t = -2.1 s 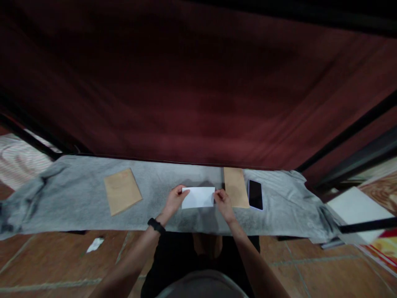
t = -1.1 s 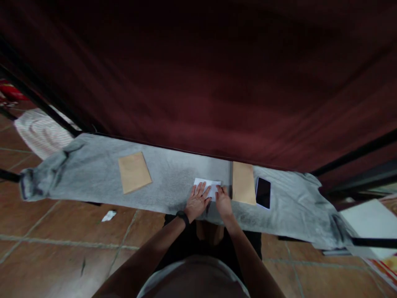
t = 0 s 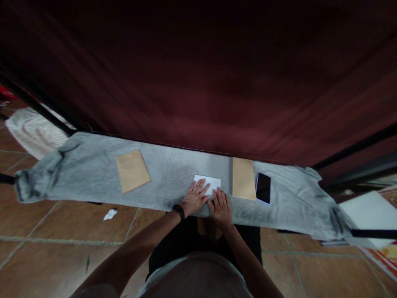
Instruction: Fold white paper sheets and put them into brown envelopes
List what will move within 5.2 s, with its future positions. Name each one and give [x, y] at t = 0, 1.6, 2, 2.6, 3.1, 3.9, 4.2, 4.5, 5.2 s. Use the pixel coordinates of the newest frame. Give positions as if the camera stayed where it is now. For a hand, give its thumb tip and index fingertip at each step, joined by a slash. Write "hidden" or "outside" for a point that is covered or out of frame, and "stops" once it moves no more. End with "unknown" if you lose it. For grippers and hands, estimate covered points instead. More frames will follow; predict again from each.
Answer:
white paper sheet: [207, 186] [206, 186] [206, 186] [206, 186] [206, 186] [207, 192] [211, 186] [209, 185] [215, 189]
brown envelope: [133, 171] [132, 170] [152, 173] [175, 176] [172, 174] stops
left hand: [207, 197]/[209, 185] [150, 176]/[139, 170] unknown
right hand: [211, 203]/[213, 192] [209, 190]/[211, 180] unknown

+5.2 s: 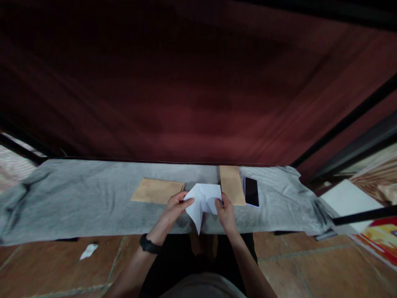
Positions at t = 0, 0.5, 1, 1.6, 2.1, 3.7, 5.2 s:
white paper sheet: [202, 201] [203, 185] [202, 202] [203, 203] [203, 203] [201, 204] [199, 201]
left hand: [195, 201]/[195, 199] [178, 197]/[184, 192] [185, 216]/[188, 209] [200, 219]/[199, 208] [200, 208]/[198, 196] [143, 193]/[142, 188] [198, 200]/[196, 190]
right hand: [216, 200]/[213, 197] [221, 193]/[217, 190] [225, 208]/[216, 195] [202, 220]/[201, 207] [207, 223]/[210, 209] [213, 221]/[213, 210] [205, 196]/[208, 187]

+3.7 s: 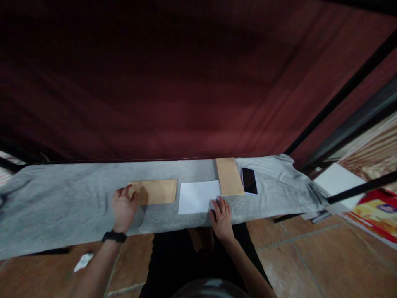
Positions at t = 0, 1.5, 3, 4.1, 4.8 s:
white paper sheet: [200, 197] [198, 195] [198, 196] [199, 196] [203, 185]
left hand: [138, 190]/[136, 186] [197, 194]/[193, 184] [208, 199]/[204, 188] [182, 213]/[193, 204] [188, 203]/[186, 197]
right hand: [213, 212]/[213, 202] [203, 190]/[206, 180] [208, 217]/[208, 205] [208, 216]/[208, 203] [215, 189]/[210, 186]

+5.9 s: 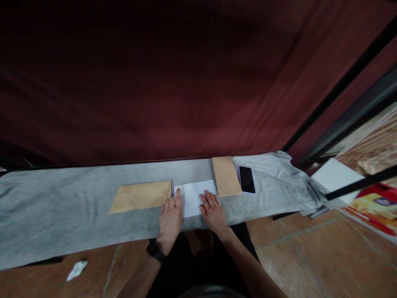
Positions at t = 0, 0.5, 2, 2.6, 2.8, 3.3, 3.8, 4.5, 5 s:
left hand: [180, 206]/[180, 190] [195, 203]/[192, 191] [182, 215]/[195, 206] [197, 197]/[197, 187] [196, 194]/[193, 183] [193, 194]/[191, 183] [193, 198]/[189, 188] [206, 215]/[205, 201] [202, 216]/[205, 202]
right hand: [202, 206]/[201, 195] [202, 207]/[201, 195] [198, 195]/[198, 186] [198, 196]/[197, 186] [200, 194]/[200, 184] [200, 195]/[205, 184] [204, 213]/[205, 199] [211, 219]/[212, 204] [208, 216]/[207, 204]

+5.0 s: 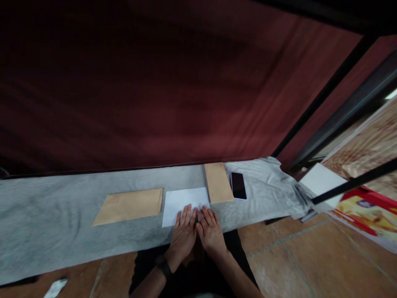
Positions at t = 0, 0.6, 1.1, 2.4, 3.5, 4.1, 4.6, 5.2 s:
left hand: [193, 226]/[197, 210] [194, 201]/[194, 191] [184, 223]/[183, 209] [187, 209]/[186, 197] [180, 223]/[176, 209] [185, 216]/[185, 203] [185, 214]/[182, 201] [188, 213]/[186, 201]
right hand: [200, 226]/[198, 213] [200, 225]/[199, 213] [205, 222]/[203, 210] [190, 209]/[191, 199] [190, 200]/[194, 189] [188, 222]/[190, 209] [197, 229]/[200, 213] [202, 231]/[203, 215]

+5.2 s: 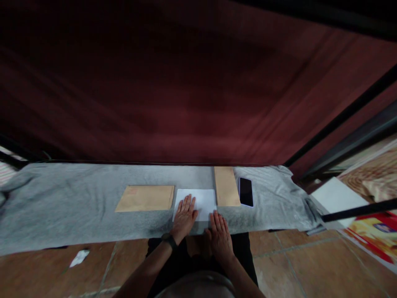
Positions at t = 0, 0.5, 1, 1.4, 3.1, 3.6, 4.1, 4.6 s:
white paper sheet: [195, 204] [193, 205] [193, 205] [196, 204] [195, 200] [219, 193] [207, 199] [200, 204]
left hand: [196, 212]/[195, 200] [215, 237]/[227, 218] [207, 215]/[214, 201] [189, 216]/[189, 203] [191, 213]/[192, 201] [194, 206]/[203, 213] [195, 202]/[185, 189] [193, 204]/[189, 197]

